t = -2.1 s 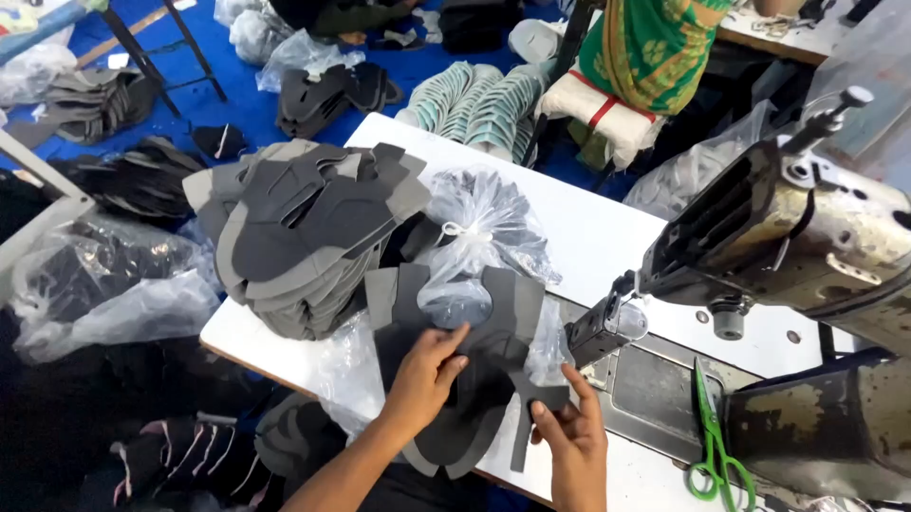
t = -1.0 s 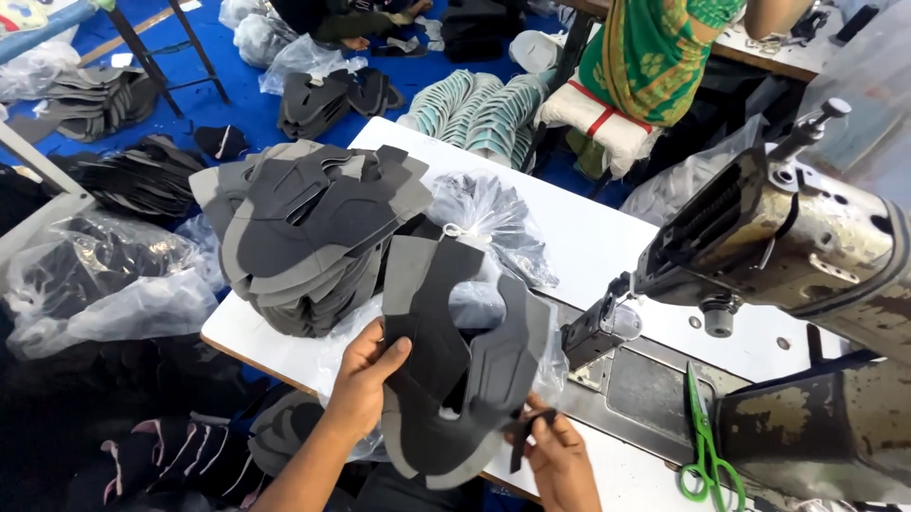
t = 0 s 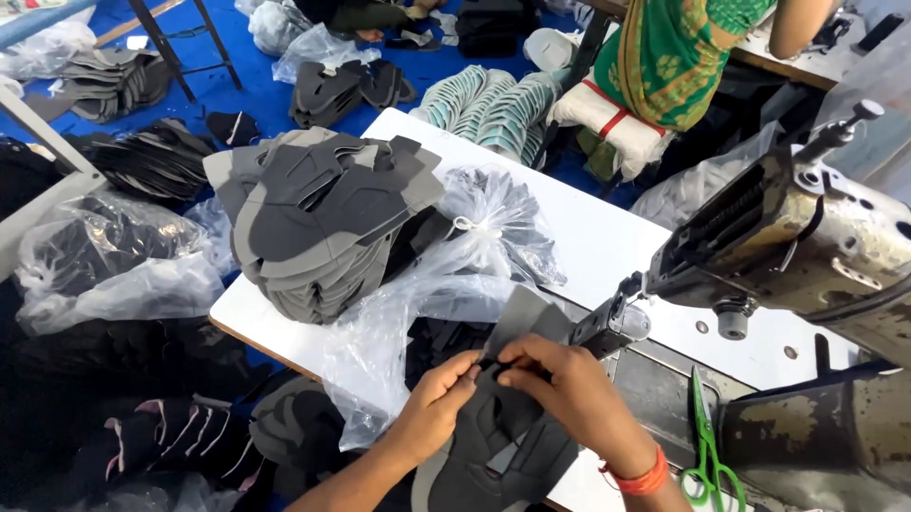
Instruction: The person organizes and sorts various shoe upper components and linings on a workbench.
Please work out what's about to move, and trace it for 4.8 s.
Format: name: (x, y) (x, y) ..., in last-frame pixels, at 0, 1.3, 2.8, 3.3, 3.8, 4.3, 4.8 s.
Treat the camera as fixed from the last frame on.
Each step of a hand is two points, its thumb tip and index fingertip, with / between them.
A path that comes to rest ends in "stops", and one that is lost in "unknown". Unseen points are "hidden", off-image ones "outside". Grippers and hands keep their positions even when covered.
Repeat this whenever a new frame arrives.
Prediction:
black and gray shoe upper: (501, 424) (520, 410) (499, 406) (486, 385) (487, 385) (487, 388) (500, 390)
small black Y-shaped overlay piece: (512, 395) (502, 388) (513, 377) (552, 389) (541, 388) (541, 396) (545, 401)
left hand: (476, 376)/(491, 362) (478, 377)/(488, 362) (482, 389)/(488, 370) (457, 352)/(448, 323) (497, 427)/(488, 381) (491, 414)/(487, 390) (501, 407)/(491, 390)
right hand: (507, 379)/(508, 360) (488, 438)/(510, 427) (552, 379)/(556, 375) (568, 409)/(570, 402) (547, 408)/(554, 407) (550, 422)/(555, 423) (539, 445)/(547, 441)

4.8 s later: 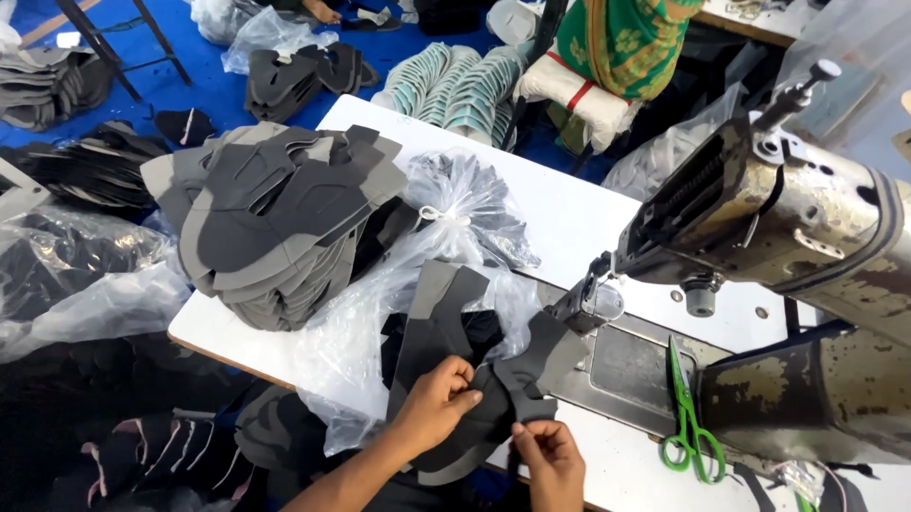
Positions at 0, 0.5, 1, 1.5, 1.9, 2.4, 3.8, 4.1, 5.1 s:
black and gray shoe upper: (477, 381) (487, 391) (475, 390) (468, 391) (458, 382) (463, 381) (462, 390) stops
small black Y-shaped overlay piece: (524, 387) (536, 395) (529, 389) (514, 386) (491, 371) (497, 370) (505, 360) (503, 361) (519, 359)
left hand: (478, 398)/(468, 383) (494, 411)/(503, 362) (489, 408)/(495, 385) (486, 422)/(490, 375) (470, 388)/(469, 353) (471, 382)/(479, 363) (469, 385)/(487, 358) (481, 407)/(487, 355) (475, 385)/(486, 364)
right hand: (520, 431)/(529, 426) (525, 433)/(560, 412) (532, 415)/(540, 429) (521, 393)/(527, 393) (480, 407)/(498, 368) (516, 422)/(513, 390) (511, 390)/(534, 378) (513, 387)/(535, 377) (535, 368)/(560, 367)

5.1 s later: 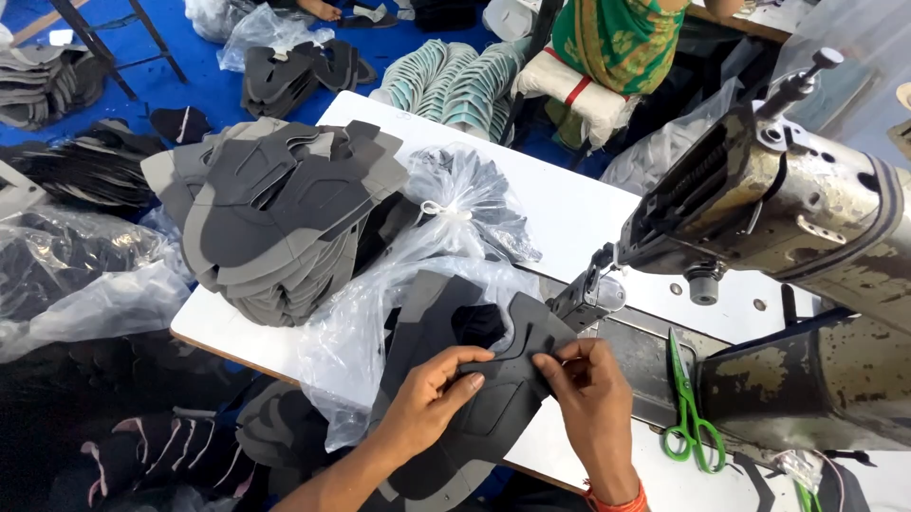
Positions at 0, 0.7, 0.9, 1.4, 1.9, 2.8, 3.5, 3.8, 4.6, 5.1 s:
black and gray shoe upper: (467, 387) (468, 388) (466, 388) (466, 388) (467, 392) (469, 379) (472, 393) (469, 394) (478, 400) (479, 402)
small black Y-shaped overlay piece: (524, 353) (528, 357) (526, 357) (528, 355) (526, 355) (551, 361) (544, 365) (532, 363) (548, 362) (543, 362)
right hand: (540, 361)/(564, 360) (548, 361)/(562, 330) (544, 366)/(557, 326) (531, 375)/(551, 331) (536, 375)/(545, 332) (558, 369)/(575, 346) (554, 377)/(565, 376) (542, 376)/(555, 375) (559, 372)/(555, 356) (542, 380)/(546, 346)

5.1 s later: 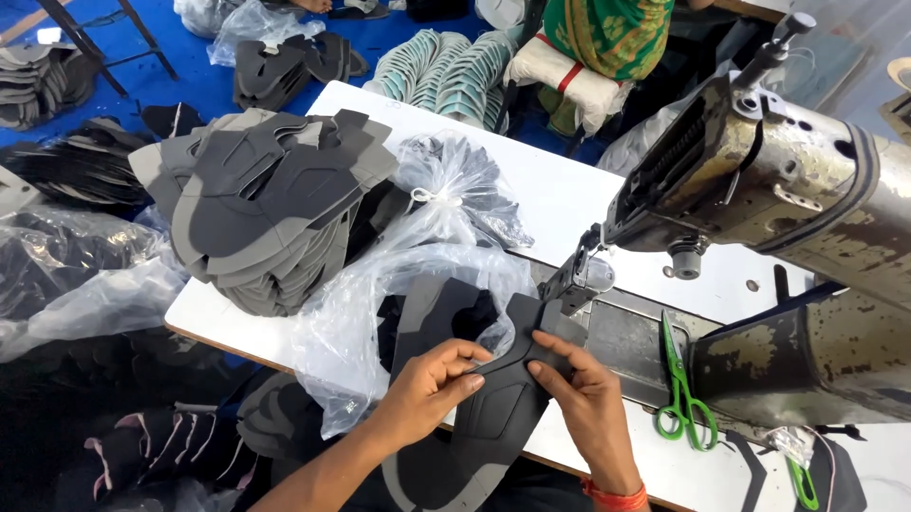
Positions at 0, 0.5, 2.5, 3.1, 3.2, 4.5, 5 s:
black and gray shoe upper: (470, 391) (468, 389) (449, 385) (446, 387) (447, 385) (489, 398) (485, 399)
small black Y-shaped overlay piece: (532, 350) (526, 352) (508, 361) (506, 360) (509, 360) (558, 371) (550, 372)
left hand: (479, 378)/(489, 357) (456, 369)/(477, 344) (475, 374)/(479, 359) (472, 374)/(479, 358) (472, 378)/(477, 358) (443, 361)/(446, 364) (436, 359)/(440, 364)

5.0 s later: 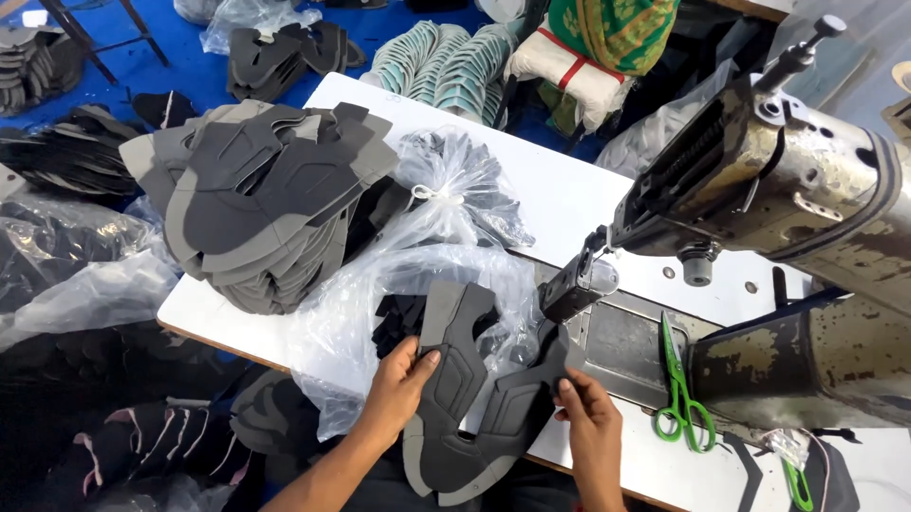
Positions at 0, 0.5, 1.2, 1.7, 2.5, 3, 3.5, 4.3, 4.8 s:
small black Y-shaped overlay piece: (549, 370) (547, 373) (548, 371) (550, 370) (543, 422) (508, 421) (509, 419) (493, 388) (470, 381)
left hand: (436, 354)/(440, 360) (436, 361)/(428, 370) (447, 366)/(435, 333) (511, 383)/(504, 359) (509, 419)/(513, 410) (459, 402)/(462, 400) (483, 408)/(479, 397) (423, 360)/(409, 333) (442, 375)/(447, 366)
right hand: (565, 385)/(564, 371) (552, 390)/(560, 377) (545, 386)/(564, 376) (566, 381)/(566, 370) (547, 421)/(539, 409) (493, 393)/(477, 383) (493, 402)/(482, 378) (501, 397)/(500, 376) (480, 390)/(487, 362)

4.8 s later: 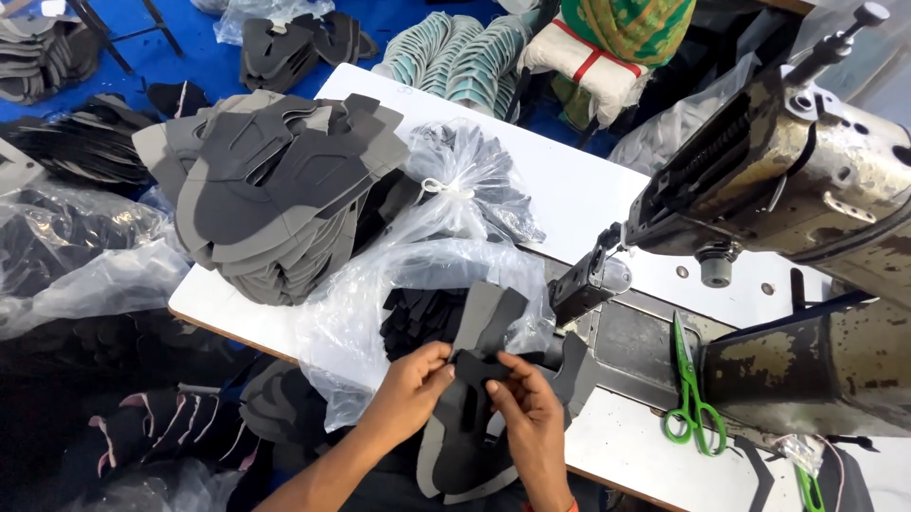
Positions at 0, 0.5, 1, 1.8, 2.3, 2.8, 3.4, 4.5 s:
small black Y-shaped overlay piece: (481, 375) (486, 366) (484, 367) (487, 369) (486, 366) (481, 365) (486, 368) (494, 355)
left hand: (454, 368)/(459, 360) (466, 372)/(471, 367) (467, 376)/(465, 376) (468, 382)/(472, 373) (468, 378)/(468, 381) (463, 380)/(473, 367) (463, 384)/(474, 368) (468, 363)/(458, 370)
right hand: (491, 385)/(499, 357) (487, 378)/(497, 349) (481, 383)/(492, 352) (496, 383)/(514, 346) (498, 377)/(561, 322) (522, 398)/(492, 370) (499, 374)/(503, 361) (542, 388)/(526, 367)

